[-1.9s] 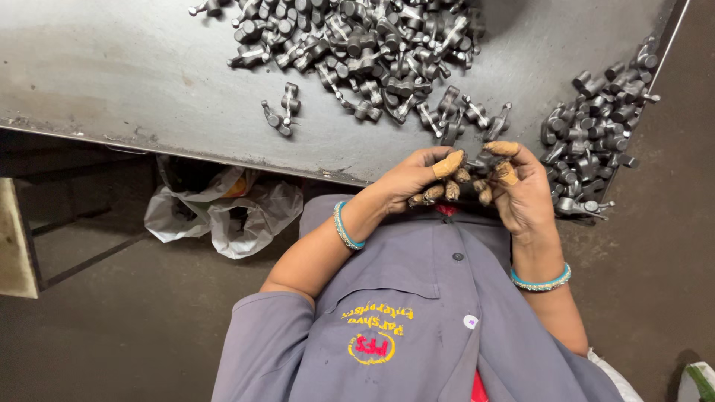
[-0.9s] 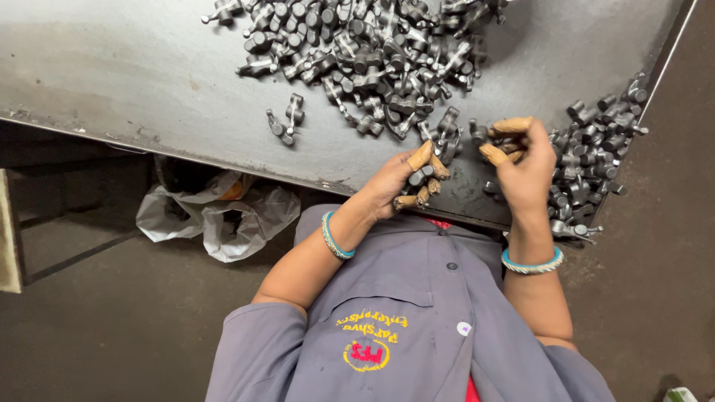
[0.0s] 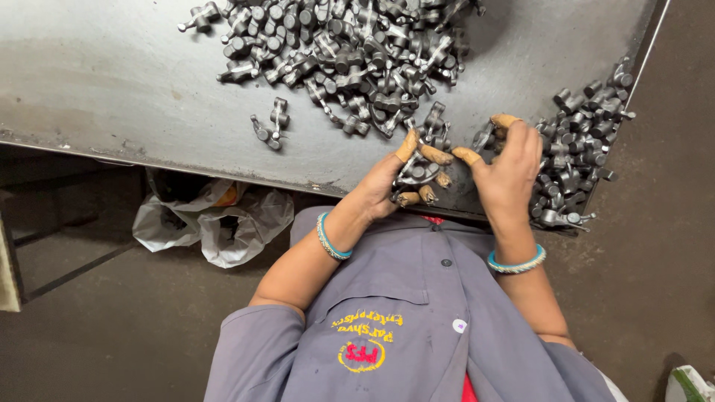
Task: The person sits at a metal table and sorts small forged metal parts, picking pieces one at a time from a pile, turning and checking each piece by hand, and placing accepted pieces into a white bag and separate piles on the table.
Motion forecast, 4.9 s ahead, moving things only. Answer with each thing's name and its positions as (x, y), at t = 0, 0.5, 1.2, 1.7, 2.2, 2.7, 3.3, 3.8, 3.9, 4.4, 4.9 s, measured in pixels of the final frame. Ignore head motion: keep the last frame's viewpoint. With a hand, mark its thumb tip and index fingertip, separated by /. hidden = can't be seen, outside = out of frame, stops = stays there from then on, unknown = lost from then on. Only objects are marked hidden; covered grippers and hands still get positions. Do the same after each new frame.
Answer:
handful of forged metal parts: (414, 174) (411, 174) (397, 167) (392, 171) (420, 183) (387, 162) (426, 177) (458, 62) outside hidden hidden
forged metal rocker arm: (485, 136) (491, 155) hidden hidden hidden hidden hidden hidden hidden hidden hidden
forged metal rocker arm: (442, 138) (442, 138) (444, 139) (472, 151) (451, 166) hidden hidden hidden hidden hidden hidden
forged metal rocker arm: (435, 116) (435, 116) (435, 116) (435, 116) (435, 116) (434, 116) (446, 167) (456, 143) (456, 143) (473, 139) (457, 153)
left hand: (408, 131)/(445, 159) (413, 140)/(442, 149) (402, 148)/(418, 138) (411, 163)/(414, 143) (423, 150)/(446, 155) (371, 129)/(405, 130) (421, 155)/(444, 142) (441, 18)/outside outside (480, 67)/(473, 16) (442, 162)/(439, 148)
right hand: (462, 149)/(499, 124) (504, 157)/(503, 139) (435, 156)/(459, 134) (481, 157)/(485, 138) (471, 169)/(475, 150) (428, 127)/(442, 105) (457, 157)/(456, 143) (467, 152)/(481, 134) (451, 161)/(464, 137) (459, 145)/(469, 130) (474, 156)/(476, 139)

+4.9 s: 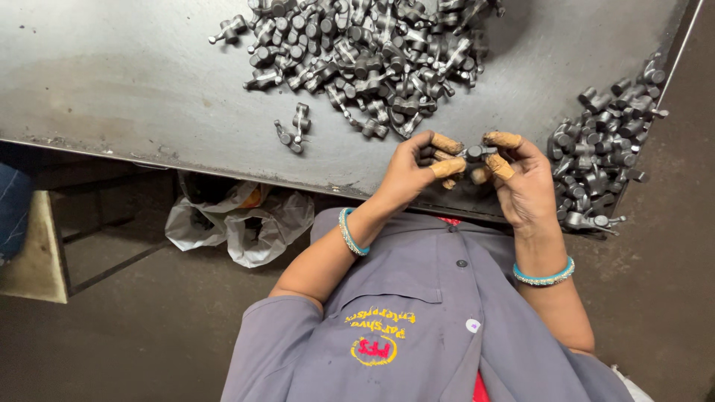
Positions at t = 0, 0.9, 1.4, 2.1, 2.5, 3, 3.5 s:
forged metal rocker arm: (475, 154) (501, 188) (501, 188) hidden hidden hidden hidden
forged metal rocker arm: (301, 119) (301, 119) (349, 132) (424, 154) (438, 171) (433, 193) (413, 161)
forged metal rocker arm: (286, 137) (323, 142) (342, 145) hidden hidden hidden hidden
forged metal rocker arm: hidden (366, 131) (392, 124) (491, 163) (483, 166) (463, 177) hidden
left hand: (460, 164)/(457, 149) (333, 147)/(286, 101) (361, 163)/(341, 118) (453, 171)/(432, 136) (466, 177)/(465, 166) (448, 154)/(466, 169) (446, 169)/(444, 148)
right hand: (493, 158)/(495, 140) (385, 161)/(383, 131) (400, 154)/(385, 144) (505, 169)/(529, 151) (505, 165)/(512, 151) (483, 190)/(491, 175) (472, 149)/(488, 127)

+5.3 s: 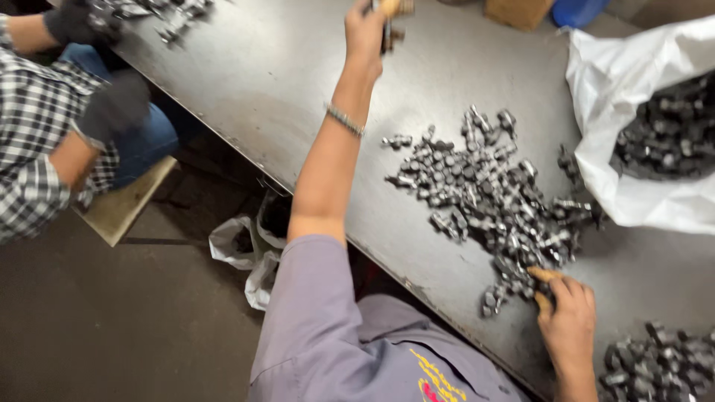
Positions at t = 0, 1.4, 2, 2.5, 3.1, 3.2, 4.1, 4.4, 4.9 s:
forged metal rocker arm: hidden (552, 322) (546, 358) (536, 353) (601, 370) (607, 373) (556, 344) hidden hidden
handful of forged metal parts: hidden (492, 293) (473, 279) (482, 294) (508, 303) (512, 305) (513, 330) (493, 308) (483, 297)
forged metal rocker arm: hidden hidden (549, 311) (549, 311) (549, 311) (549, 311) (549, 311) (547, 310) (558, 325)
left hand: outside (511, 291)/(514, 291) (499, 294)/(501, 272) (497, 311)/(499, 283) (526, 323)/(521, 297) (533, 326)/(526, 302) (527, 309)/(534, 318) (513, 291)/(518, 294) (506, 299)/(507, 274)
right hand: (539, 296)/(542, 274) (560, 342)/(578, 340) (571, 361)/(575, 340) (534, 361)/(547, 345) (618, 391)/(604, 360) (618, 384)/(604, 356) (571, 354)/(577, 341) (554, 335)/(567, 315) (573, 335)/(584, 331)

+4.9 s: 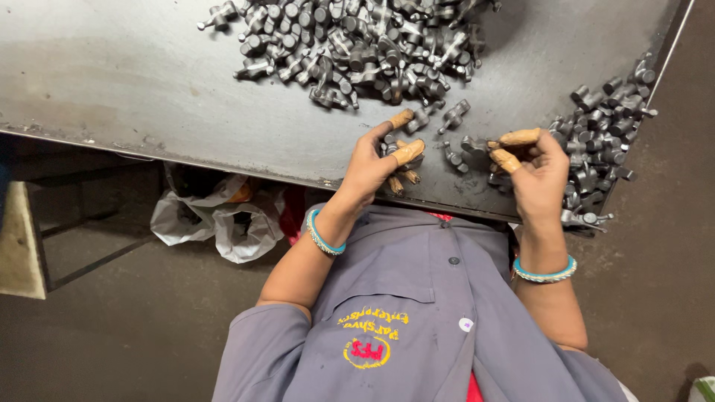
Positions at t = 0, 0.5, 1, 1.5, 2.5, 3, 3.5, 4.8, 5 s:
handful of forged metal parts: (397, 160) (426, 171) (401, 155) (430, 164) (414, 175) (452, 94) hidden hidden hidden
forged metal rocker arm: (478, 148) (447, 161) hidden hidden hidden hidden hidden hidden hidden
forged metal rocker arm: (455, 115) (455, 115) (463, 137) (492, 145) hidden hidden hidden hidden hidden
left hand: (417, 150)/(413, 120) (412, 133)/(447, 141) (388, 126)/(414, 124) (421, 133)/(451, 133) (411, 146)/(435, 142) (442, 47)/(477, 43) outside (298, 70)/(246, 56) (289, 77)/(226, 32)
right hand: (496, 150)/(506, 139) (480, 151)/(483, 139) (475, 147)/(481, 126) (508, 150)/(497, 137) (503, 157)/(491, 146) (509, 134)/(532, 115) (421, 147)/(460, 102) (416, 112)/(410, 71) (416, 101)/(415, 80)

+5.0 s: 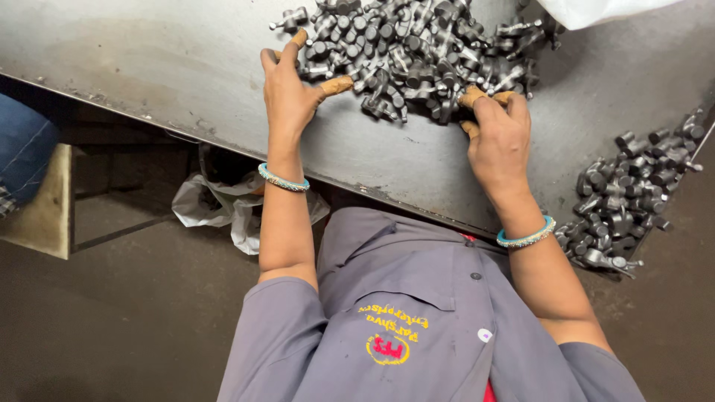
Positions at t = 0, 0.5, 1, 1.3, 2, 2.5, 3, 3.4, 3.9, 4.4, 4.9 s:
cluster of forged metal parts: (352, 69) (404, 112) (472, 135) stops
forged metal rocker arm: (469, 103) (485, 145) (527, 175) (527, 187) hidden hidden hidden hidden hidden hidden hidden
handful of forged metal parts: hidden hidden hidden (433, 150) (431, 169) (448, 178) (457, 186) (453, 190) (447, 188) (448, 188) (438, 183)
forged metal rocker arm: hidden hidden hidden hidden (502, 164) (528, 174) (465, 180) hidden hidden hidden hidden
forged metal rocker arm: hidden hidden hidden hidden hidden hidden (517, 166) (510, 172) (458, 179) hidden hidden
forged metal rocker arm: hidden hidden hidden hidden hidden hidden hidden hidden (496, 167) (505, 185) (449, 174)
left hand: (351, 84)/(301, 35) (395, 134)/(369, 78) (474, 150)/(447, 103) (470, 154)/(454, 126) (458, 181)/(457, 168) (474, 190)/(471, 177) (459, 152)/(478, 169) (459, 153)/(485, 167) (449, 153)/(471, 166) (455, 163)/(471, 162) (432, 150)/(464, 160)
right hand: (468, 124)/(473, 104) (504, 155)/(509, 143) (543, 177)/(547, 161) (550, 184)/(547, 174) (485, 175)/(505, 152) (544, 183)/(547, 167) (516, 187)/(532, 161) (534, 184)/(539, 170) (509, 182)/(508, 162) (517, 196)/(521, 177) (483, 178)/(480, 160)

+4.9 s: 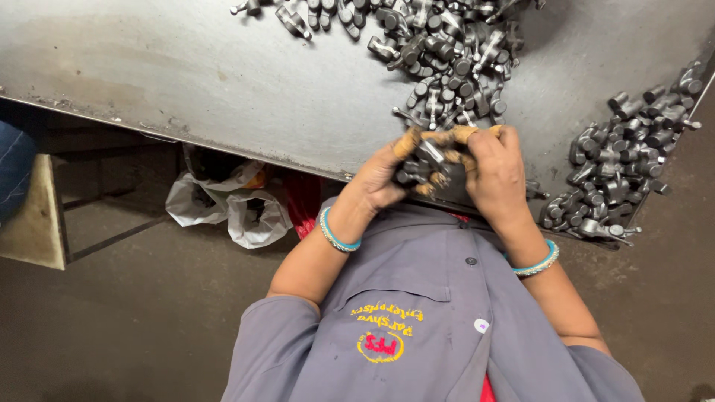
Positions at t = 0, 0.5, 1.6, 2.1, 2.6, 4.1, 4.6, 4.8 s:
forged metal rocker arm: (467, 128) (478, 164) hidden hidden hidden hidden hidden hidden
right hand: (468, 156)/(464, 137) (495, 170)/(498, 155) (465, 144)/(472, 114) (474, 152)/(480, 130) (472, 161)/(476, 141) outside outside outside

